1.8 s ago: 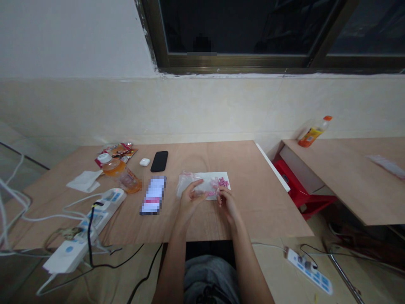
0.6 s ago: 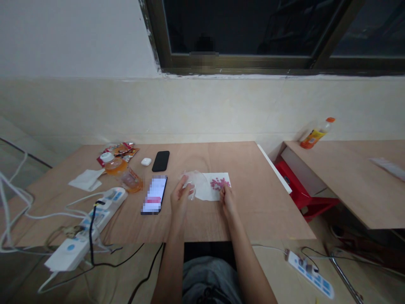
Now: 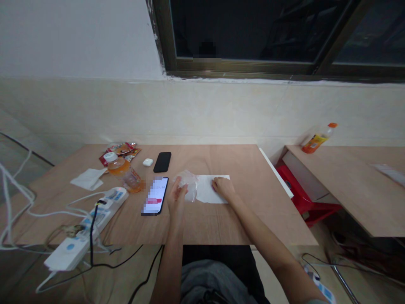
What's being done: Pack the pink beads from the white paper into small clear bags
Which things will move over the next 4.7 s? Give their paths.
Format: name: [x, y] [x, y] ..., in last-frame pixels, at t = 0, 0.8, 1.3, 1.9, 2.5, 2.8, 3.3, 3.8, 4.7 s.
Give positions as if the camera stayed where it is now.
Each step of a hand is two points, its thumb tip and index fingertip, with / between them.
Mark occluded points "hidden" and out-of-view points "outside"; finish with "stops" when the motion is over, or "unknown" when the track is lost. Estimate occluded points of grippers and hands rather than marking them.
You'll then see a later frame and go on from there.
left hand: [187, 184]/[179, 177] [194, 191]/[181, 181] [195, 202]/[184, 189] [189, 194]/[185, 185] [197, 180]/[192, 170] [199, 180]/[193, 172] [198, 187]/[196, 181] stops
right hand: [214, 182]/[216, 185] [213, 182]/[215, 184] [214, 180]/[216, 183] [214, 204]/[217, 214] stops

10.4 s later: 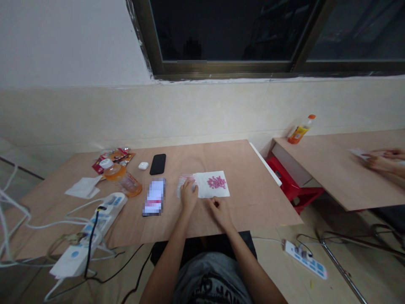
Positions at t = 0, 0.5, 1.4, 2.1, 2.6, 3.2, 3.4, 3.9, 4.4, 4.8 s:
small clear zip bag: hidden hidden hidden [188, 180] [198, 186] [211, 189] stops
left hand: [195, 186]/[196, 181] [195, 186]/[196, 182] [193, 185]/[192, 181] [195, 182]/[183, 176] [206, 187]/[196, 177] [214, 192]/[206, 182] stops
right hand: [209, 200]/[213, 209] [209, 200]/[213, 209] [209, 200]/[213, 208] [209, 200]/[213, 209] [225, 185]/[224, 183] [219, 183]/[218, 181] [219, 183]/[218, 182] [219, 183]/[218, 181] [218, 183]/[217, 183] [216, 184]/[214, 187]

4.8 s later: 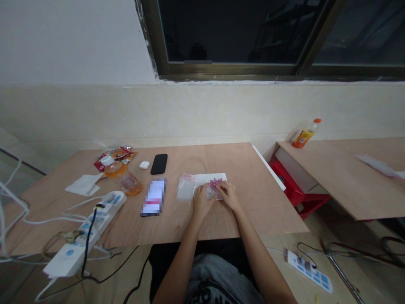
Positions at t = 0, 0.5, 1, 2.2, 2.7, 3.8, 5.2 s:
right hand: [217, 187]/[215, 189] [228, 191]/[228, 192] [228, 190]/[228, 192] [228, 190]/[228, 190] stops

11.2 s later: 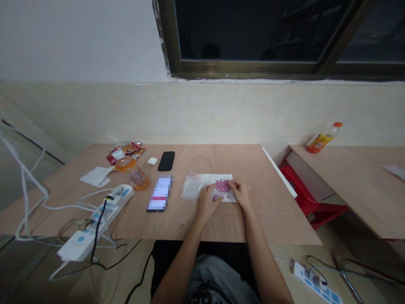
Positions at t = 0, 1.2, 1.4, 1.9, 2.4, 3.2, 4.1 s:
left hand: [220, 198]/[216, 185] [221, 198]/[216, 185] [221, 198]/[216, 185] [220, 195]/[215, 183] [214, 187]/[214, 188] stops
right hand: [230, 183]/[228, 184] [230, 196]/[229, 197] [229, 193]/[228, 194] [223, 189]/[222, 192] [234, 185]/[232, 186] [226, 187]/[224, 188] [222, 189]/[223, 191]

